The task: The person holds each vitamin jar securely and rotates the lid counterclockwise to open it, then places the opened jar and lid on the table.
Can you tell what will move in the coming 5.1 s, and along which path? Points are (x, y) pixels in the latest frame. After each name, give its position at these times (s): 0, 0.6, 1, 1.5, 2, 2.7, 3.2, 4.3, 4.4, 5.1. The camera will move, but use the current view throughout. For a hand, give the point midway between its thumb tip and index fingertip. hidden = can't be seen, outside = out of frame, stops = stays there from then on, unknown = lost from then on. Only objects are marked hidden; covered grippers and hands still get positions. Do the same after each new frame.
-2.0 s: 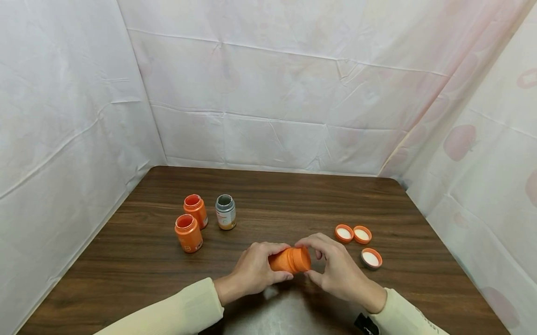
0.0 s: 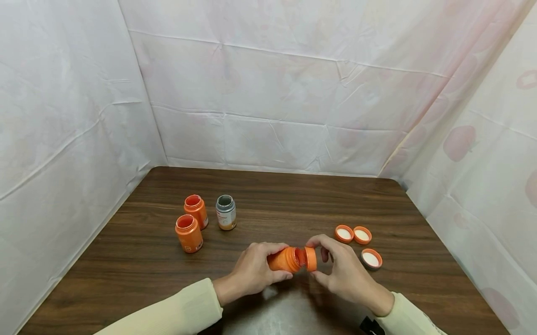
orange vitamin jar: (281, 261) (281, 261) (282, 260) (282, 259) (280, 256) (274, 253) (273, 253) (266, 248) (265, 247) (244, 237)
orange jar lid: (310, 259) (313, 259) (317, 260) (321, 261) (329, 255) (341, 250) (345, 252) stops
left hand: (291, 265) (290, 263) (290, 263) (290, 263) (287, 258) (281, 255) (279, 254) (271, 250) (269, 250) (246, 238)
right hand: (308, 264) (312, 264) (315, 266) (322, 266) (332, 262) (343, 256) (347, 255) (349, 261) (349, 261) (342, 252)

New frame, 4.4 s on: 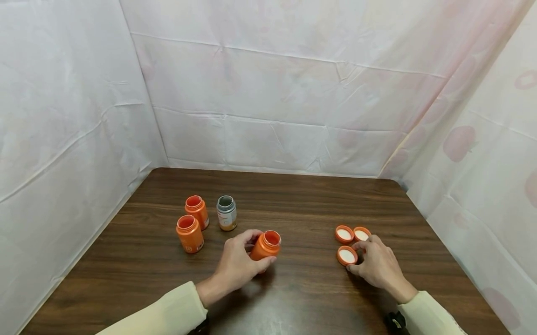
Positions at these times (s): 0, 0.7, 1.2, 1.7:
orange vitamin jar: (265, 248) (245, 238) (233, 232) hidden
left hand: (269, 250) (247, 238) (233, 231) unknown
right hand: (349, 261) (341, 252) (337, 253) unknown

